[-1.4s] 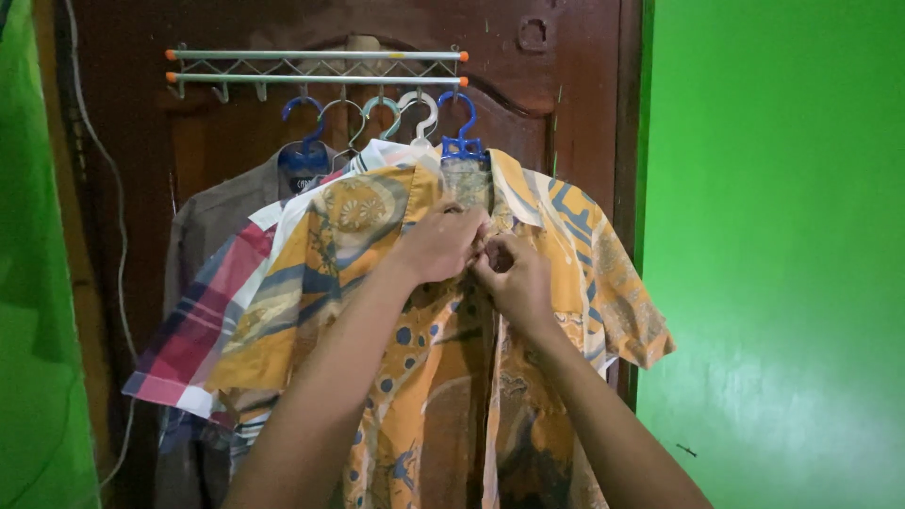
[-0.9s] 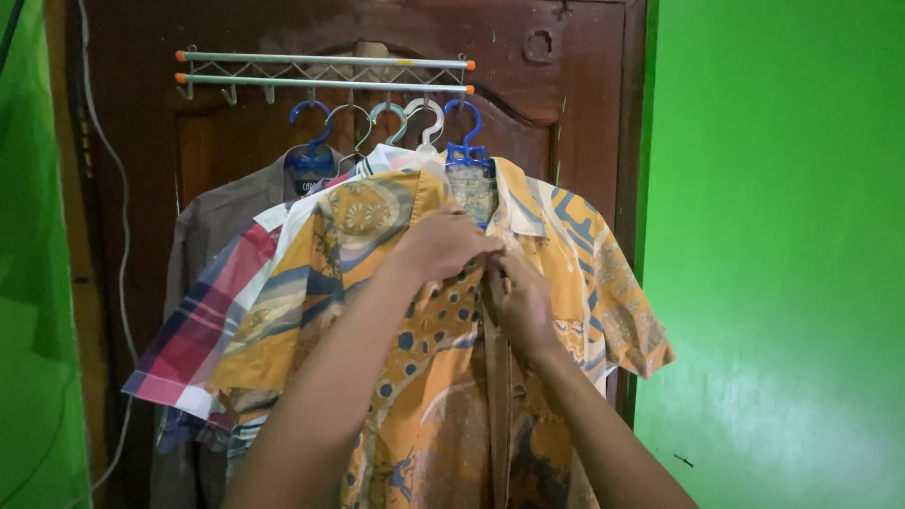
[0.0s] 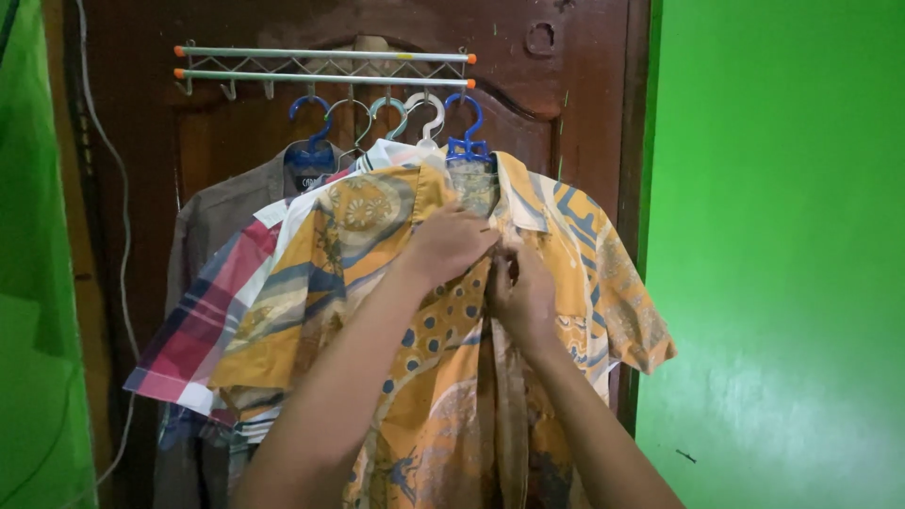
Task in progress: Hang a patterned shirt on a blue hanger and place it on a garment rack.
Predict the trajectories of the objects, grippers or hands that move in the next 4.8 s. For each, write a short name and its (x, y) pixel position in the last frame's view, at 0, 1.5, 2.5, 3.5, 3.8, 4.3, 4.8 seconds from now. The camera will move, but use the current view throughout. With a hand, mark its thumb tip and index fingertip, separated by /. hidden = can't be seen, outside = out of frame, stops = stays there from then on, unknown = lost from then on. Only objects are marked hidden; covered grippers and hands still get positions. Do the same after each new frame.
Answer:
left hand: (483, 240)/(487, 244) (463, 273)/(456, 276) (480, 290)/(470, 279) (489, 297)/(491, 286) (482, 297)/(477, 287) (485, 300)/(480, 283) (480, 300)/(479, 297)
right hand: (497, 259)/(500, 256) (501, 306)/(506, 307) (500, 309)/(505, 305) (504, 305)/(513, 304) (511, 305)/(517, 305) (501, 310)/(503, 305) (504, 309)/(503, 300)

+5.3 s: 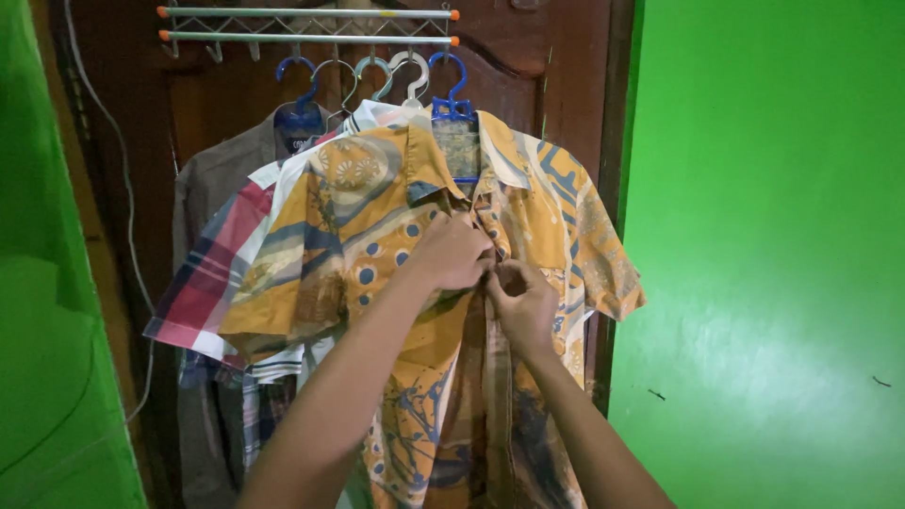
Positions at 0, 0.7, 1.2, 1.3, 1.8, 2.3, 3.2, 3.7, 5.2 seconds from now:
left hand: (484, 264)/(482, 258) (480, 267)/(485, 266) (472, 264)/(479, 262) (472, 270)/(487, 263) (449, 316)/(442, 321) (442, 325)/(439, 329) (442, 320)/(453, 317) (455, 328)/(470, 304) (455, 333)/(458, 333)
right hand: (492, 273)/(502, 264) (501, 275)/(503, 267) (488, 294)/(500, 274) (492, 309)/(500, 294) (496, 333)/(503, 327) (495, 336)/(500, 332) (486, 338)/(488, 333) (491, 336)/(493, 333) (493, 341)/(501, 321)

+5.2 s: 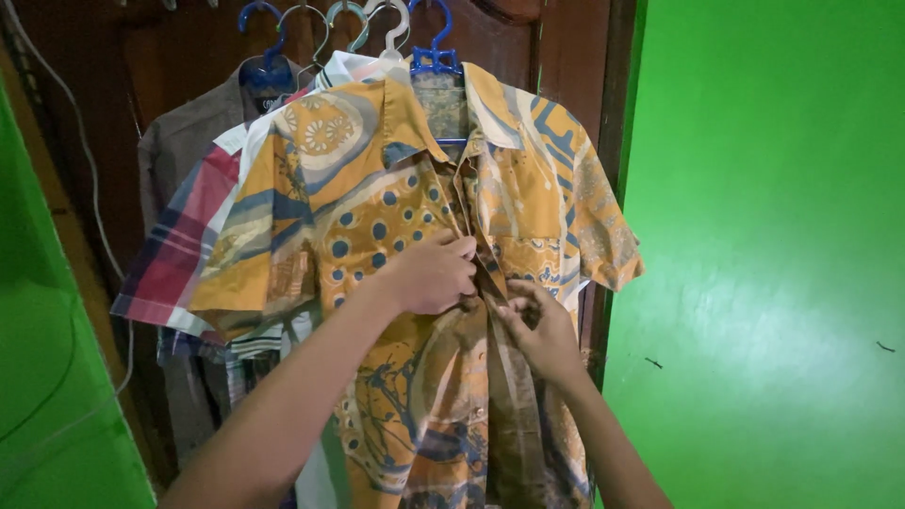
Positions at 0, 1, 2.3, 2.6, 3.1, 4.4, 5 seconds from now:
left hand: (463, 302)/(467, 302) (464, 295)/(455, 296) (480, 280)/(487, 272) (486, 277)/(491, 273) (482, 285)/(477, 284) (494, 327)/(496, 321) (479, 335)/(471, 333)
right hand: (503, 309)/(511, 289) (500, 311)/(498, 301) (491, 295)/(497, 277) (496, 302)/(498, 290) (502, 297)/(506, 286) (527, 332)/(531, 321) (521, 347)/(533, 348)

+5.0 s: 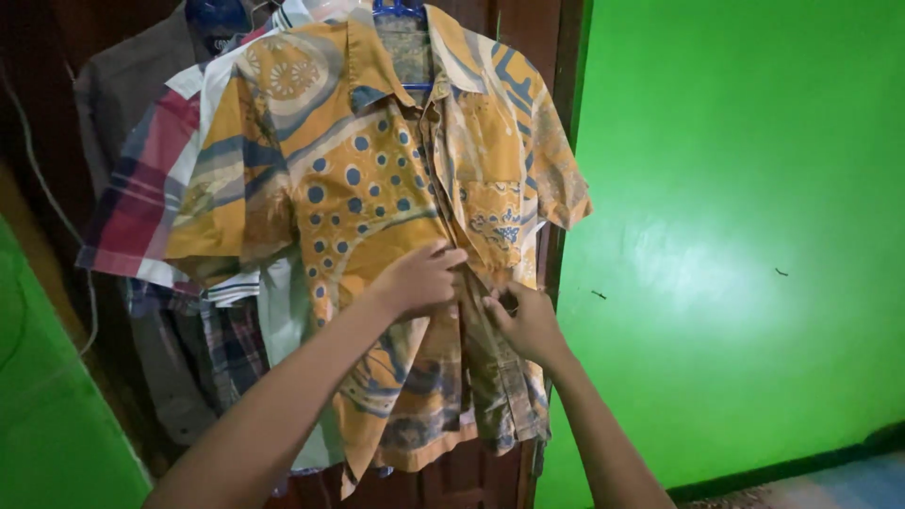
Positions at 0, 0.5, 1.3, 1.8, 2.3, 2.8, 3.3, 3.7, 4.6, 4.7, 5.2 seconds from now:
orange patterned short-sleeved shirt: (419, 222) (422, 221) (410, 219) (409, 219) (409, 219) (411, 221) (412, 217) (413, 213) (411, 218) (410, 218) (400, 217)
left hand: (444, 290)/(437, 289) (445, 287)/(437, 289) (440, 289)/(440, 290) (446, 291)/(442, 283) (439, 293)/(438, 291) (444, 297)/(446, 289) (464, 277)/(468, 274) (470, 282)/(464, 281) (452, 342)/(451, 338) (462, 336)/(461, 332) (443, 333)/(441, 336)
right hand: (486, 301)/(497, 301) (475, 305)/(478, 302) (469, 298)/(473, 293) (473, 293)/(474, 287) (470, 293)/(471, 284) (466, 293)/(474, 283) (471, 299)/(476, 288) (471, 294)/(477, 284) (488, 337)/(496, 335) (486, 337)/(494, 334) (482, 341)/(489, 334)

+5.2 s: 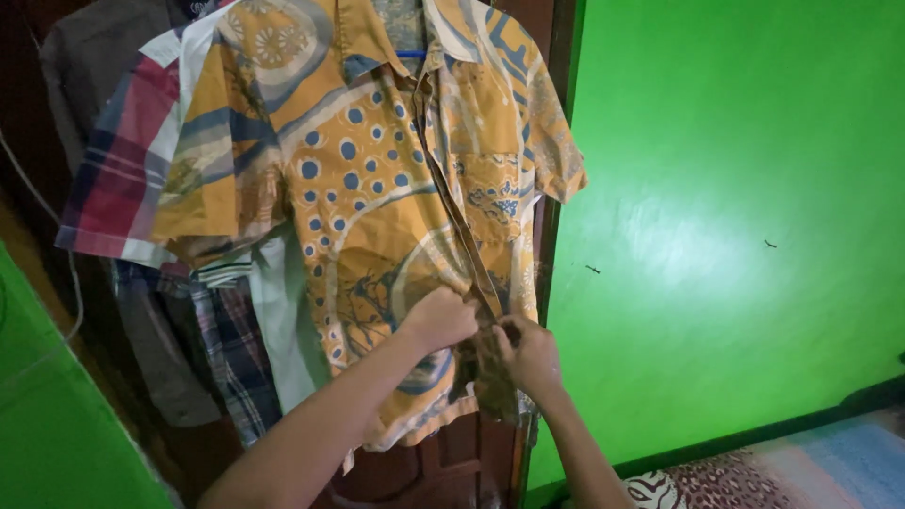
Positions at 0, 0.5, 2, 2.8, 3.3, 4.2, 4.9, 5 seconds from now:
left hand: (454, 319)/(451, 322) (442, 319)/(438, 316) (459, 324)/(479, 307) (450, 319)/(473, 315) (475, 321)/(481, 325) (468, 330)/(461, 332) (472, 322)/(464, 319) (470, 323)/(479, 314)
right hand: (496, 329)/(503, 321) (491, 333)/(497, 330) (484, 337)/(483, 327) (478, 334)/(484, 325) (484, 344)/(486, 330) (473, 340)/(483, 326) (481, 355)/(489, 339) (488, 364)/(492, 348)

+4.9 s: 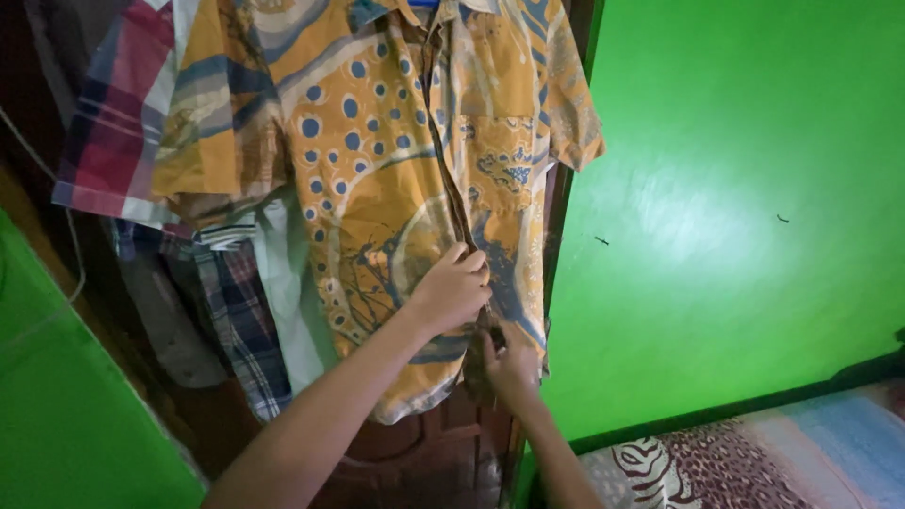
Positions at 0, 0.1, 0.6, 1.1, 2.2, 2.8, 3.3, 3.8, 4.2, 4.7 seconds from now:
orange patterned short-sleeved shirt: (416, 164) (415, 160) (404, 157) (393, 169) (408, 159) stops
left hand: (474, 301)/(465, 298) (472, 302)/(481, 293) (466, 336)/(467, 332) (459, 322)/(460, 317) (455, 342)/(473, 339) (455, 344)/(471, 335) (452, 347)/(465, 342) (458, 334)/(471, 335) stops
right hand: (482, 334)/(490, 317) (489, 343)/(493, 326) (501, 339)/(506, 332) (494, 340)/(498, 333) (479, 351)/(482, 345) (484, 350)/(485, 342) stops

